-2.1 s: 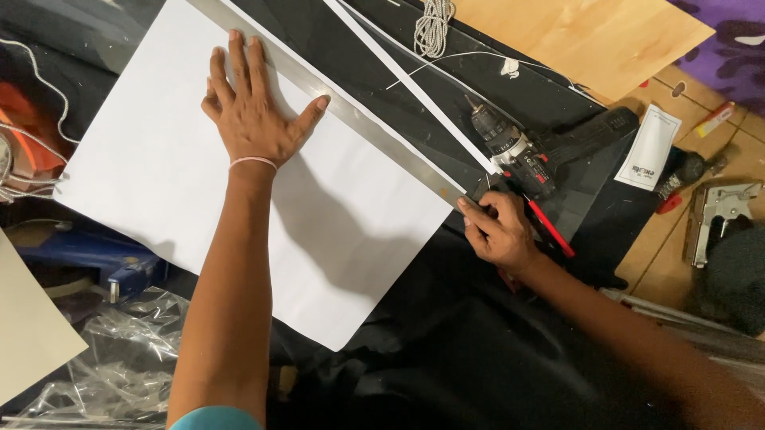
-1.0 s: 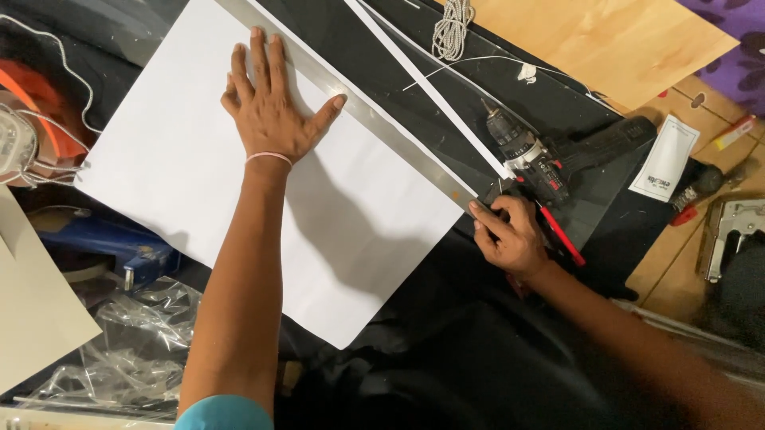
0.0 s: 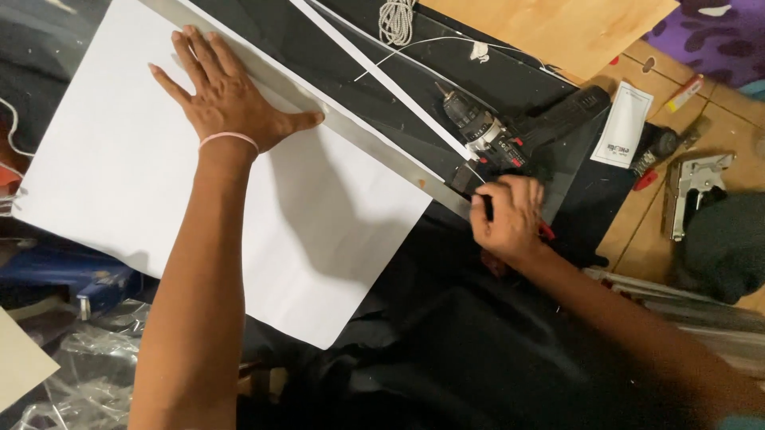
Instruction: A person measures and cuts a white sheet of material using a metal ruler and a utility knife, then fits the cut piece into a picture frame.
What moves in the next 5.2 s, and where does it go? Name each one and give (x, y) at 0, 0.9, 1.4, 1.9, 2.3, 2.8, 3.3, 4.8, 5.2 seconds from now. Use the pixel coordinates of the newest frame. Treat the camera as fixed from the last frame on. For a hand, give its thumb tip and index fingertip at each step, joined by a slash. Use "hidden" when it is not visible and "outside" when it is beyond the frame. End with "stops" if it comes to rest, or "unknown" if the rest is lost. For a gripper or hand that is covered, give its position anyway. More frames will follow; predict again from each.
long metal ruler: (317, 110) (319, 115) (329, 121) (312, 116) (313, 121) (318, 126) (324, 128) (324, 123) (322, 118)
red utility knife: (540, 225) (509, 200) (511, 212) (154, 9) hidden hidden hidden (310, 119) (314, 116)
left hand: (320, 117)/(211, 30) (313, 118)/(205, 33) (320, 125)/(205, 32) (313, 128)/(194, 36) (309, 127)/(198, 33) (311, 132)/(209, 37) (314, 131)/(212, 41) (317, 124)/(207, 38) (349, 139)/(255, 92)
right hand: (477, 197)/(482, 186) (490, 222)/(517, 229) (534, 232)/(545, 230) (216, 21)/outside (195, 28)/(205, 32) (196, 40)/(185, 33) (221, 44)/(200, 33) (364, 157)/(346, 112) (367, 152)/(346, 111)

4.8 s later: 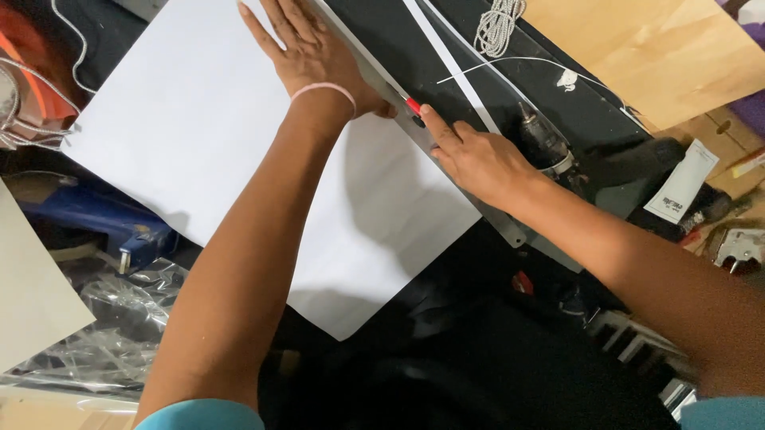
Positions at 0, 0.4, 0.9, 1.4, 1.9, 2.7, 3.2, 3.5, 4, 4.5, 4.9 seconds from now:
long metal ruler: (398, 110) (399, 106) (403, 116) (398, 111) (399, 114) (393, 118) (402, 99) (398, 100) (394, 101) (381, 97) (382, 97)
red utility knife: (416, 109) (419, 106) (460, 162) (476, 176) (475, 176) (526, 236) (529, 226) (531, 217) stops
left hand: (390, 110)/outside (420, 131)/(340, 65) (414, 139)/(341, 45) (395, 117)/(388, 100) (465, 183)/(394, 113) (457, 178)/(391, 114) (482, 178)/(396, 92) (473, 179)/(392, 102) (465, 174)/(402, 109) (375, 85)/(307, 26) (374, 84)/(309, 17)
right hand: (435, 153)/(430, 105) (440, 149)/(432, 104) (478, 194)/(472, 159) (495, 204)/(489, 170) (501, 204)/(488, 172) (551, 267)/(538, 233) (486, 191)/(477, 159) (444, 154)/(438, 112) (409, 113)/(407, 88) (337, 24)/outside (328, 20)/outside

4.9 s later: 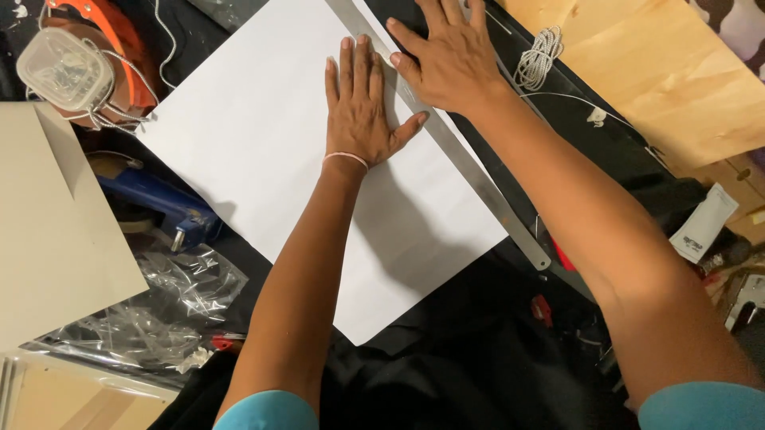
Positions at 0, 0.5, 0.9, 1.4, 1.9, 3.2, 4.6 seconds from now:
long metal ruler: (434, 124) (443, 131) (441, 138) (445, 146) (442, 145) stops
red utility knife: (562, 256) (566, 230) (567, 243) (464, 105) (393, 51) (405, 39) (465, 57)
left hand: (428, 111)/(377, 46) (437, 109)/(385, 34) (404, 85)/(366, 9) (407, 86)/(355, 4) (412, 93)/(341, 10) (416, 104)/(348, 21) (414, 107)/(346, 27)
right hand: (395, 51)/(394, 23) (556, 236)/(582, 232) (572, 253)/(578, 231) (467, 109)/(456, 79) (407, 63)/(391, 22) (416, 43)/(418, 39) (480, 77)/(478, 35)

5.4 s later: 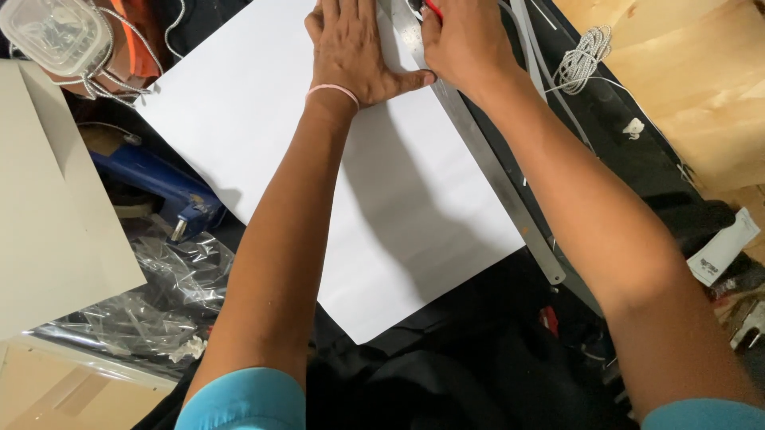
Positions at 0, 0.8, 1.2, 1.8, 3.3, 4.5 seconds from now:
large white sheet: (332, 149) (332, 149) (332, 149) (332, 149) (350, 161) (367, 176)
long metal ruler: (464, 125) (464, 129) (462, 129) (458, 129) (500, 41) (500, 41)
red utility knife: (430, 8) (422, 16) (419, 17) hidden (552, 2) (552, 2)
left hand: (441, 84)/outside (433, 86)/outside (436, 79)/outside (431, 83)/outside (251, 226)/(244, 227) (250, 222)/(255, 222)
right hand: (431, 14)/(430, 7) (439, 34)/(420, 3) (439, 44)/(420, 10) (510, 43)/(510, 2) (474, 109)/(486, 89) (494, 104)/(492, 93)

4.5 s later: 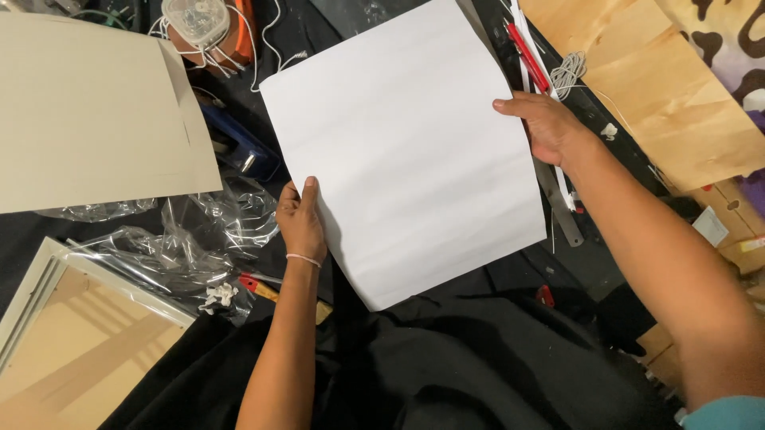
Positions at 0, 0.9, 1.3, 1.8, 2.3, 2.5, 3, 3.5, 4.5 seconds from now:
large white sheet: (404, 155) (495, 186) (497, 160) (564, 165) (564, 171) (522, 161) (379, 110) (409, 121) (409, 121)
long metal ruler: (538, 161) (538, 161) (538, 161) (538, 161) (538, 161) (538, 161) (538, 161) (528, 93) (534, 88)
left hand: (308, 178)/(310, 183) (507, 101)/(536, 78) (519, 66)/(513, 27) (363, 189)/(365, 212) (393, 166)/(390, 179) (350, 136)/(339, 136) (298, 109)/(256, 78) (505, 187)/(518, 135) (529, 196)/(543, 170)
right hand: (502, 109)/(501, 105) outside/(656, 99) (666, 142)/(650, 96) (731, 102)/outside (745, 127)/outside (727, 156)/(745, 119) (542, 201)/(538, 195) (565, 183)/(577, 170) (559, 193)/(569, 169)

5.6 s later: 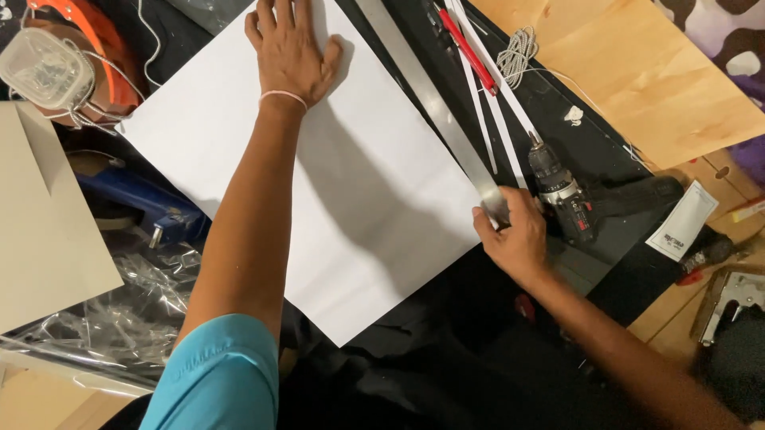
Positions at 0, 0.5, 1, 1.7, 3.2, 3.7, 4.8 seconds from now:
long metal ruler: (424, 96) (401, 109) (407, 108) (410, 115) (406, 109) (406, 108) (416, 120)
left hand: (331, 33)/outside (368, 52)/outside (383, 64)/outside (382, 65)/outside (379, 63)/outside (380, 63)/outside (383, 68)/outside
right hand: (485, 210)/(499, 188) (483, 235)/(493, 210) (497, 242)/(499, 227) (505, 243)/(518, 224) (499, 248)/(504, 234) stops

